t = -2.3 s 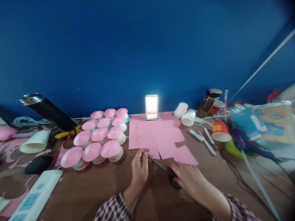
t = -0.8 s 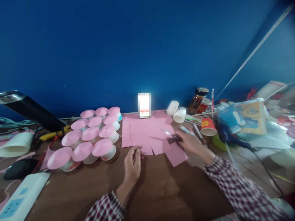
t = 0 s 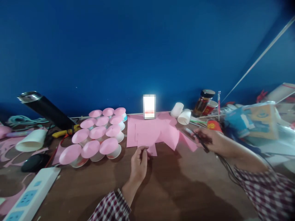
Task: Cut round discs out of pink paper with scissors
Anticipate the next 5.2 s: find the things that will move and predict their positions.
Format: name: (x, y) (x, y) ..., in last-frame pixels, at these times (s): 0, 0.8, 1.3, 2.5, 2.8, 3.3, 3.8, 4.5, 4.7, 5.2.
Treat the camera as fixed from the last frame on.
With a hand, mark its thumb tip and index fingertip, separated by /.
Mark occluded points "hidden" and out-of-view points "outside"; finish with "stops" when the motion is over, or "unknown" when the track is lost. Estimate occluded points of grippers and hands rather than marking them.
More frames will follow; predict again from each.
black-handled scissors: (195, 136) (174, 136) (167, 135) (164, 139) (170, 136) (174, 134) (177, 135) (160, 144) stops
small pink paper square: (190, 141) (164, 146) (154, 139) (151, 137) (154, 139) (158, 144) (159, 140) (149, 136) stops
left hand: (146, 150)/(149, 148) (145, 141)/(157, 142) (152, 138)/(151, 139) (148, 136)/(148, 135) (153, 140)/(152, 135) (158, 145)/(156, 138) (157, 142)/(158, 138) (146, 134)/(144, 135) (147, 135)/(144, 134) (148, 136)/(145, 134)
right hand: (196, 144)/(192, 136) (173, 150)/(167, 140) (162, 140)/(163, 133) (161, 144)/(159, 139) (162, 142)/(163, 133) (167, 138)/(168, 132) (170, 135)/(172, 131) (157, 148)/(155, 142) (156, 149)/(154, 144) (156, 149)/(155, 146)

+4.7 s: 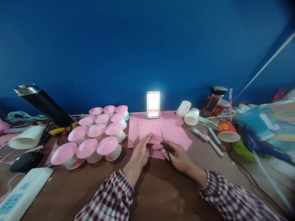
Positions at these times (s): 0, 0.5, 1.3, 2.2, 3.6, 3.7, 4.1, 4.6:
right hand: (162, 151)/(159, 145) (162, 150)/(160, 148) (162, 150)/(160, 147) (162, 149)/(163, 149) stops

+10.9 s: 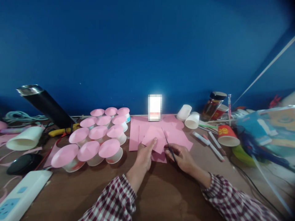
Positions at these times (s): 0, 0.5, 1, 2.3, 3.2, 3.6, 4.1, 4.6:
right hand: (166, 152)/(164, 149) (165, 152)/(163, 149) (165, 152)/(163, 149) (165, 153)/(164, 149) (167, 153)/(164, 150) (169, 146)/(166, 146) (168, 149)/(165, 147) (168, 149)/(165, 147)

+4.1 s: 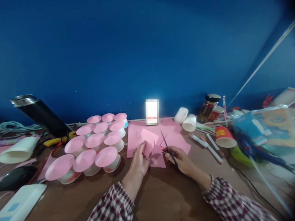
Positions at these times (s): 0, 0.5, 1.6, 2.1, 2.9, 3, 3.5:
black-handled scissors: (168, 150) (168, 150) (165, 158) (167, 155) (167, 153) stops
small pink paper square: (148, 141) (148, 141) (148, 146) (152, 145) stops
left hand: (147, 142)/(145, 143) (147, 142)/(146, 143) (147, 150)/(142, 143) (153, 143)/(149, 148) (159, 146)/(157, 146) (158, 145)/(156, 145) (158, 145)/(156, 143)
right hand: (166, 154)/(163, 152) (166, 154)/(163, 152) (162, 165)/(160, 162) (163, 160)/(161, 157) (164, 157)/(164, 158) stops

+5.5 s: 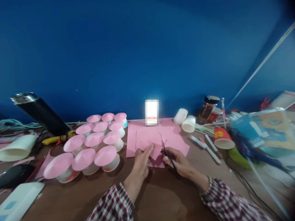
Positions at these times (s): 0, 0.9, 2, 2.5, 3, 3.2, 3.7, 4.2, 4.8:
left hand: (155, 145)/(151, 150) (155, 146)/(150, 151) (157, 145)/(156, 150) (157, 145)/(154, 150) (155, 144)/(152, 150) (155, 144)/(153, 148) (156, 144)/(155, 147) (156, 144)/(154, 147) (155, 143)/(153, 145)

